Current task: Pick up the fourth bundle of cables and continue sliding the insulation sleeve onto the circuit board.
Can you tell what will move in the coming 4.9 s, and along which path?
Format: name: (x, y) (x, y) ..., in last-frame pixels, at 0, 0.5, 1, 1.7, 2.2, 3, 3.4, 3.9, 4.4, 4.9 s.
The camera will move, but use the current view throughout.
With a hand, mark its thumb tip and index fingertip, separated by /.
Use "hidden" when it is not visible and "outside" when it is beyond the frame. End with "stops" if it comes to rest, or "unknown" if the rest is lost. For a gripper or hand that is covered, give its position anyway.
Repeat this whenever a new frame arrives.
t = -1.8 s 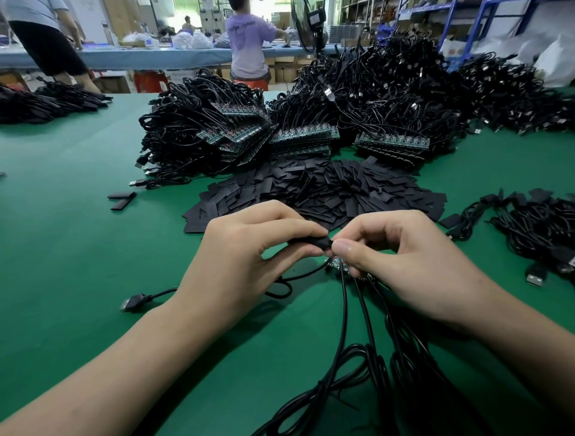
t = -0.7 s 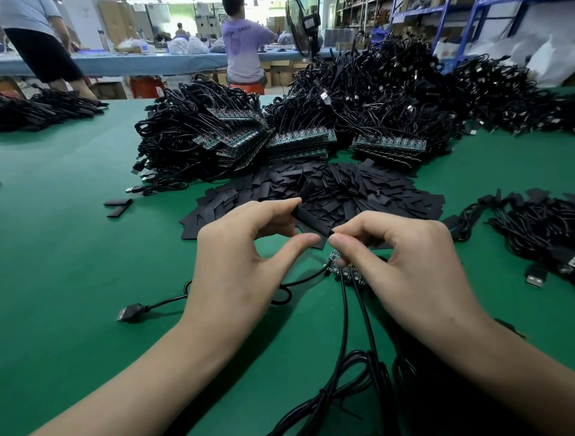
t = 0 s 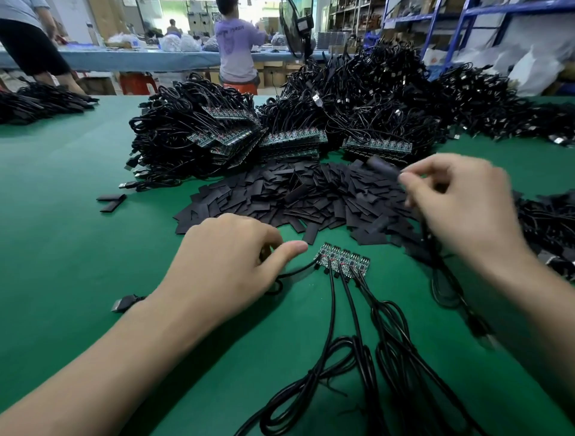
circuit board strip with black cables: (343, 262) (335, 266) (334, 257) (322, 239) (328, 262) stops
black USB cable with circuit board: (443, 274) (492, 238) (492, 238) (492, 238) (492, 238) hidden hidden hidden hidden hidden
black USB cable with circuit board: (274, 286) (257, 343) (261, 356) (260, 361) (265, 329) (457, 307) (439, 319) (432, 307) (444, 321) (445, 324)
black insulation sleeve: hidden hidden hidden hidden hidden (306, 231) (307, 241) (283, 228) (283, 233) (284, 247)
left hand: (315, 237)/(285, 251) (316, 269)/(300, 296) (322, 262)/(311, 249) (298, 237)/(306, 241) (319, 192)/(320, 200) (322, 234)/(315, 228) (325, 252)/(321, 231) (290, 237)/(290, 220) (288, 242)/(290, 226) (291, 253)/(297, 239)
right hand: (401, 175)/(397, 181) (324, 252)/(337, 255) (311, 270)/(323, 249) (309, 239)/(307, 240) (311, 222)/(305, 237) (352, 214)/(367, 232) (317, 233)/(332, 257) (332, 216)/(327, 242) (322, 244)/(342, 262) (320, 254)/(342, 272)

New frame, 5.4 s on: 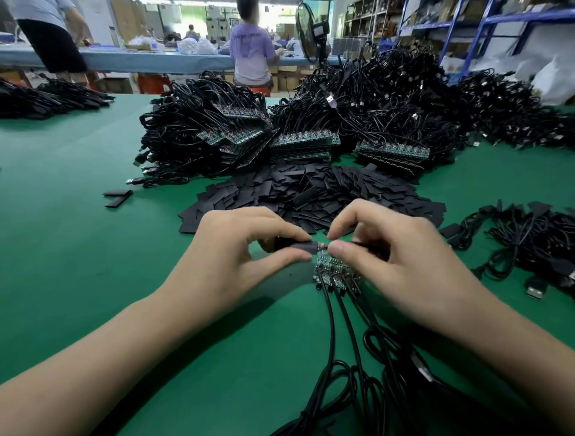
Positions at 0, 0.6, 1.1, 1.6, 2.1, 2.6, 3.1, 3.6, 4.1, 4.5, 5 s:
circuit board strip with black cables: (336, 272) (336, 272) (336, 272) (336, 272) (336, 272) (344, 272) (340, 270) (325, 243) (323, 250) (316, 278) (320, 278)
black USB cable with circuit board: (386, 256) (384, 255) (382, 254) (380, 253) (382, 245) (438, 244) (527, 242) (527, 242) (527, 242) (527, 242) hidden
black USB cable with circuit board: (319, 405) (319, 405) (319, 405) (319, 405) (319, 405) (319, 405) (319, 405) (304, 421) (309, 434) (278, 402) (531, 272)
black insulation sleeve: (297, 245) (302, 240) (300, 239) (306, 217) (317, 216) (409, 206) (473, 199) stops
left hand: (311, 256)/(309, 241) (314, 248)/(314, 231) (311, 244)/(312, 226) (311, 229)/(295, 204) (317, 233)/(304, 200) (347, 310)/(358, 280) (332, 278)/(326, 248) (306, 246)/(303, 235) (310, 249)/(315, 255) (301, 219)/(296, 217) (307, 217)/(316, 204)
right hand: (331, 247)/(334, 248) (329, 245)/(328, 242) (331, 244)/(331, 242) (330, 237)/(332, 243) (336, 232)/(340, 243) unknown

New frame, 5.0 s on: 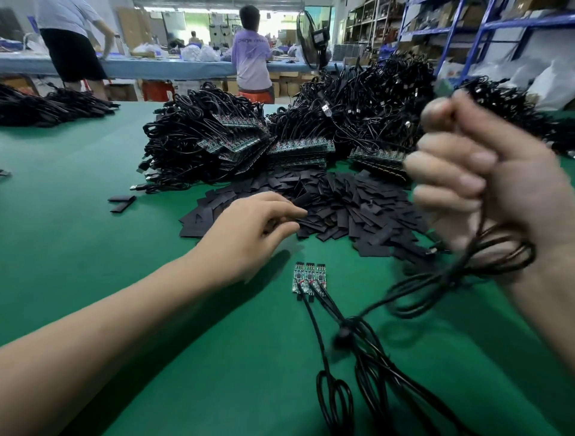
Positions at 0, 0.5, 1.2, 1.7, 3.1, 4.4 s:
black USB cable with circuit board: (458, 270) (495, 324) (416, 358) (418, 361) (420, 317) (415, 330)
black insulation sleeve: hidden hidden (288, 214) (297, 205) (280, 244) (284, 254)
left hand: (298, 222)/(308, 210) (329, 225)/(331, 223) (299, 210)/(300, 210) (287, 207)/(290, 214) (292, 257)/(290, 236) (298, 265)/(299, 246)
right hand: (446, 97)/(439, 118) (365, 238)/(391, 256) (336, 229)/(352, 251) (330, 227)/(332, 260) (331, 235)/(333, 275) (319, 255)/(324, 277)

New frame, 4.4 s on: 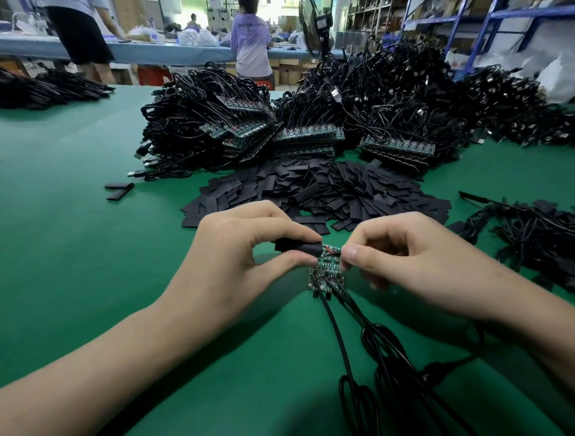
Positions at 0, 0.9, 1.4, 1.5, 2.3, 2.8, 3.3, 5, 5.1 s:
circuit board strip with black cables: (325, 278) (325, 278) (325, 278) (325, 278) (327, 275) (326, 256) (323, 241) (318, 286) (318, 286)
black USB cable with circuit board: (472, 340) (439, 366) (434, 369) (434, 370) (529, 252) (537, 225) stops
black USB cable with circuit board: (358, 405) (358, 405) (358, 405) (358, 405) (358, 405) (361, 419) (356, 413) (335, 347) (321, 304)
black insulation sleeve: (299, 247) (305, 252) (315, 221) (314, 221) (443, 124) hidden hidden hidden hidden
left hand: (315, 260)/(316, 239) (319, 264)/(321, 243) (329, 247)/(309, 195) (326, 248)/(308, 195) (340, 286)/(329, 254) (323, 270)/(316, 247) (312, 247)/(315, 244) unknown
right hand: (340, 249)/(343, 273) (329, 255)/(329, 270) (333, 248)/(324, 259) (334, 249)/(324, 261) (468, 138)/(451, 146) (372, 241)/(368, 268) (320, 238)/(317, 259) (323, 257)/(321, 277) (336, 228)/(329, 256)

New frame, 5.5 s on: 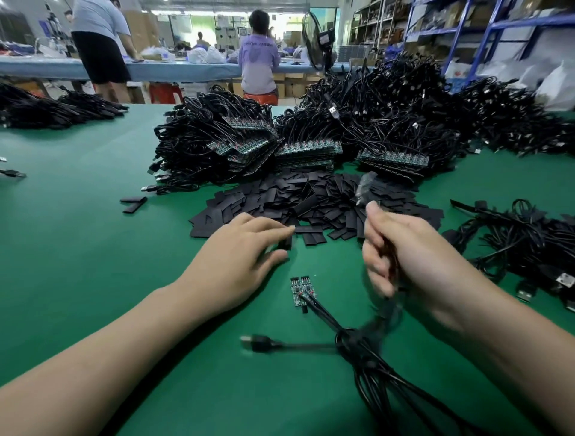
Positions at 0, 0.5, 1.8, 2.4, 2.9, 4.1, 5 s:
black USB cable with circuit board: (386, 310) (387, 342) (387, 358) (391, 349) (394, 346) (393, 342) (398, 340)
black insulation sleeve: (285, 241) (278, 245) (299, 250) (299, 247) (306, 247) (311, 251) hidden
left hand: (288, 251)/(293, 228) (274, 245)/(280, 233) (294, 236)/(302, 229) (309, 253)/(309, 241) (319, 262)/(318, 237) (317, 266)/(323, 243) (183, 204)/(179, 210)
right hand: (365, 201)/(377, 246) (344, 237)/(319, 240) (324, 246)/(329, 263) (332, 230)/(331, 260) (339, 241)/(331, 264) (327, 255)/(324, 258) (347, 236)/(329, 248)

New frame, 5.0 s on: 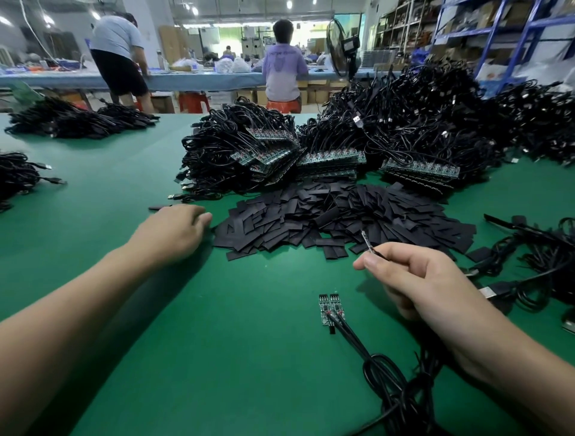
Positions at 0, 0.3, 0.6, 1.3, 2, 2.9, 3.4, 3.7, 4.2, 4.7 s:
black USB cable with circuit board: (425, 373) (426, 373) (426, 375) (426, 374) (423, 383) (426, 389) stops
black insulation sleeve: hidden hidden hidden (232, 234) (341, 256) (328, 265) (328, 269) (329, 280) (328, 287) (337, 281)
left hand: (206, 213)/(202, 219) (223, 231)/(230, 224) (200, 214)/(201, 212) (233, 240)/(236, 231) (343, 257)/(347, 254) (336, 279)/(341, 259) (336, 281)/(344, 264) (335, 288)/(345, 270) (340, 293)/(350, 276) (344, 289)/(354, 268)
right hand: (370, 256)/(351, 266) (372, 257)/(350, 268) (375, 256)/(353, 269) (383, 240)/(355, 265) (367, 253)/(359, 276) (360, 264)/(370, 298) (359, 272)/(374, 305) (359, 284)/(376, 313) (362, 290)/(377, 314) (359, 280)/(361, 280)

